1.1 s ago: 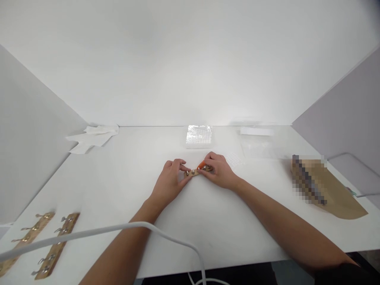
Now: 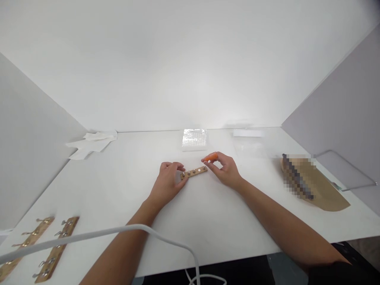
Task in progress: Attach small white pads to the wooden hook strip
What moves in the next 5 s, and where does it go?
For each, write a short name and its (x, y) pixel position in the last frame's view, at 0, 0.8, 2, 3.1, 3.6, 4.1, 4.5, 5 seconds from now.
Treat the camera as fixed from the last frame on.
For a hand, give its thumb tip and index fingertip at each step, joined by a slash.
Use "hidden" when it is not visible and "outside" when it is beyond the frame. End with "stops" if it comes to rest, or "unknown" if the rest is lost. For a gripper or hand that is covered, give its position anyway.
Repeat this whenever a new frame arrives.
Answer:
small white pad: (204, 162) (196, 180) (196, 180) (197, 179) (197, 180) (195, 184) stops
left hand: (186, 177)/(184, 170) (198, 185)/(199, 181) (192, 183)/(197, 183) (192, 183)/(195, 180) (193, 185)/(197, 183) (192, 187)/(196, 187) stops
right hand: (205, 164)/(205, 163) (199, 185)/(200, 184) (200, 181)/(199, 182) (202, 182)/(201, 182) (203, 180)/(204, 186) (200, 185)/(201, 188) (198, 188)/(200, 190) (197, 189)/(199, 189)

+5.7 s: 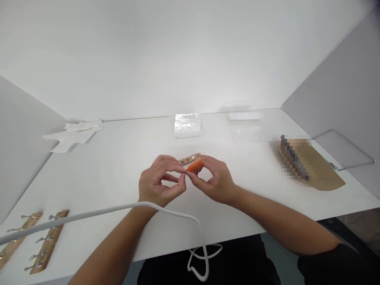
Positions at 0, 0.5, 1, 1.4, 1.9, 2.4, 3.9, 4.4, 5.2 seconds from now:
small white pad: (193, 158) (193, 158) (193, 158) (193, 158) (193, 158) (193, 158) hidden hidden (200, 148)
left hand: (183, 177)/(185, 175) (180, 176)/(184, 176) (180, 175)/(183, 176) (181, 174)/(180, 175) (156, 154)/(156, 157) (167, 157)/(166, 154) (179, 164)/(177, 152) stops
right hand: (189, 174)/(191, 176) (189, 175)/(192, 178) (189, 173)/(188, 174) (189, 173)/(187, 174) (195, 158)/(194, 158) (200, 152)/(199, 152) (195, 156)/(193, 157) (195, 157)/(193, 159) (200, 151)/(200, 152)

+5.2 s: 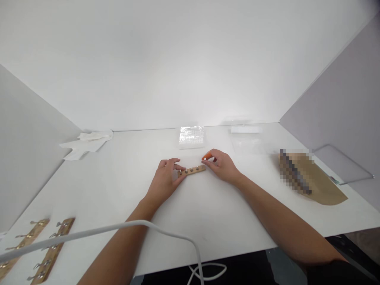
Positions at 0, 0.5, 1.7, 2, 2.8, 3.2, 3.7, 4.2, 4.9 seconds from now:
small white pad: (205, 159) (196, 172) (194, 179) (194, 178) (193, 179) (193, 179) (194, 179) (193, 182) (193, 183)
left hand: (185, 174)/(182, 164) (191, 182)/(195, 174) (192, 183)/(193, 179) (190, 181)/(196, 179) (188, 184)/(192, 181) (189, 183)/(193, 181) (189, 183)/(194, 181) (188, 185)/(192, 187) (191, 187)/(192, 187)
right hand: (204, 161)/(204, 162) (197, 176)/(197, 176) (197, 183)/(198, 184) (197, 183)/(197, 182) (197, 185)/(199, 187) (197, 184)/(200, 187) (199, 185)/(202, 187) (199, 187)/(200, 188) (197, 188)/(199, 188)

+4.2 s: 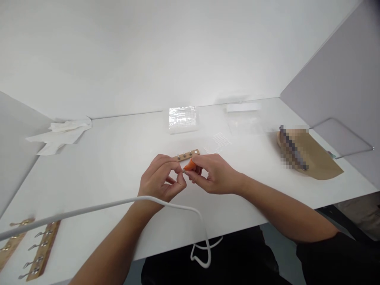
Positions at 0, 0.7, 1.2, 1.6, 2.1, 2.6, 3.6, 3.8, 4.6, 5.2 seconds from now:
left hand: (178, 174)/(181, 175) (181, 175)/(182, 175) (186, 173)/(187, 172) (183, 174)/(186, 172) (185, 173)/(187, 171) (184, 174)/(185, 174) (184, 172)/(184, 176) (183, 172)/(184, 173) (183, 179)/(188, 172) (183, 178)/(187, 173)

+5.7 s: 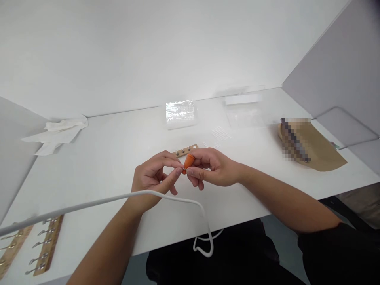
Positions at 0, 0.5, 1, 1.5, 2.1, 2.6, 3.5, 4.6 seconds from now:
right hand: (188, 173)/(191, 177) (187, 174)/(190, 178) (188, 172)/(190, 174) (188, 171)/(190, 175) (188, 172)/(191, 175) (187, 165)/(190, 170) (184, 161)/(193, 175) (182, 163)/(193, 174)

